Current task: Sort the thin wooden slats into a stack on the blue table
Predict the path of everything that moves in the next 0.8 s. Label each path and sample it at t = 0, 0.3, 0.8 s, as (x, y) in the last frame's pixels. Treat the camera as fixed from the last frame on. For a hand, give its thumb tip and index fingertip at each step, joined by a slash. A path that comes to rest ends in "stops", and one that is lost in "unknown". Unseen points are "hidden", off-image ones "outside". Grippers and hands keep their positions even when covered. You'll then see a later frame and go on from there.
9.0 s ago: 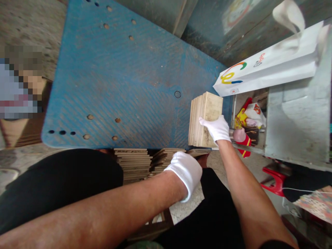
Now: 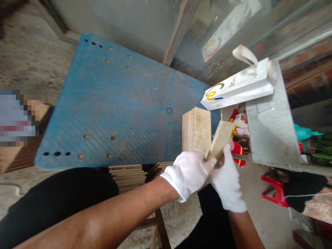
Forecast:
thin wooden slat: (219, 143) (212, 136) (206, 130)
left hand: (214, 160)/(205, 165) (203, 182)/(195, 181) (185, 198)/(189, 184)
right hand: (202, 161)/(225, 146) (199, 141)/(216, 130) (194, 134)/(209, 126)

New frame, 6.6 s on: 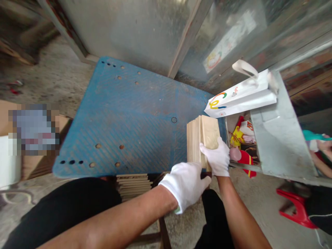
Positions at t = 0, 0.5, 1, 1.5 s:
left hand: (210, 177)/(200, 177) (207, 181)/(198, 180) (206, 185)/(196, 184) (205, 188)/(195, 185)
right hand: (202, 145)/(216, 139) (201, 143)/(214, 139) (205, 151)/(219, 149) (199, 154)/(219, 148)

